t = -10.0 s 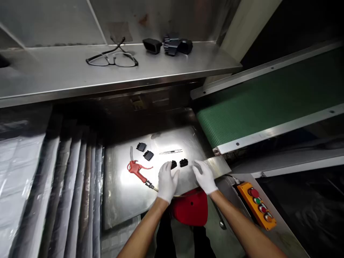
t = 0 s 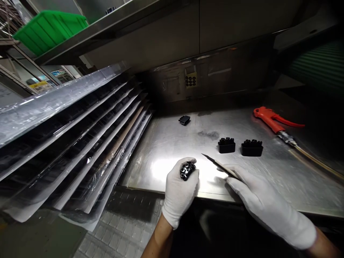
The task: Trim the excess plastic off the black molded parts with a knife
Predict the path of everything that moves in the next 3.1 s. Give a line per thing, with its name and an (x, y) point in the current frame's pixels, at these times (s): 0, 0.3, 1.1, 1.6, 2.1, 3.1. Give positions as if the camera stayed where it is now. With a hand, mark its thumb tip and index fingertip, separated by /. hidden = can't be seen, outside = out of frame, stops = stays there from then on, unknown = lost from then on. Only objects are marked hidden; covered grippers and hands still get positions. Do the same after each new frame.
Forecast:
white-handled trimming knife: (223, 168) (235, 170) outside (232, 214) (222, 236) (258, 166)
black molded part: (187, 171) (177, 173) (176, 232) (183, 233) (184, 238) (170, 159)
left hand: (199, 167)/(194, 160) (169, 161)/(179, 159) (161, 212)/(187, 221) (173, 212)/(191, 223) (170, 214)/(191, 221) (190, 140)/(183, 125)
right hand: (229, 174)/(221, 176) (229, 173)/(228, 180) (205, 249)/(192, 257) (234, 222)/(223, 223) (218, 245)/outside (276, 172)/(257, 171)

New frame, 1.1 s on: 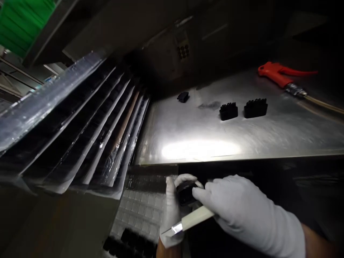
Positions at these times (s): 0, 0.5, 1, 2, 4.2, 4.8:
white-handled trimming knife: (192, 219) (232, 167) (225, 188) (257, 121) (238, 157) (231, 187)
black molded part: (187, 194) (193, 194) (195, 198) (173, 137) (169, 133) (169, 133)
black molded part: (183, 97) (183, 97) (183, 97) (183, 97) (213, 165) (197, 184)
left hand: (169, 177)/(193, 181) (180, 176)/(198, 182) (178, 178)/(197, 181) (187, 111)/(179, 100) (201, 161)/(210, 162) (191, 166)/(201, 168)
right hand: (210, 196)/(200, 204) (234, 171)/(225, 177) (221, 192)/(224, 205) (274, 120)/(257, 127) (220, 165)/(221, 167) (229, 197)/(218, 197)

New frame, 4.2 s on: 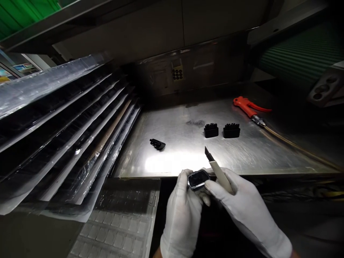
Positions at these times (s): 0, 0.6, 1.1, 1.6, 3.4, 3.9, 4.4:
white-handled trimming knife: (219, 173) (213, 202) (205, 212) (197, 223) (181, 205) (204, 201) (239, 191)
black molded part: (198, 179) (182, 199) (183, 196) (183, 199) (176, 191) (177, 190) (144, 153)
left hand: (187, 175)/(196, 176) (177, 180)/(186, 182) (178, 181)/(187, 181) (174, 183)/(184, 185) (164, 179)/(178, 185) (162, 174)/(177, 180) (149, 155)/(146, 146)
right hand: (204, 180)/(205, 181) (211, 212)/(201, 213) unknown

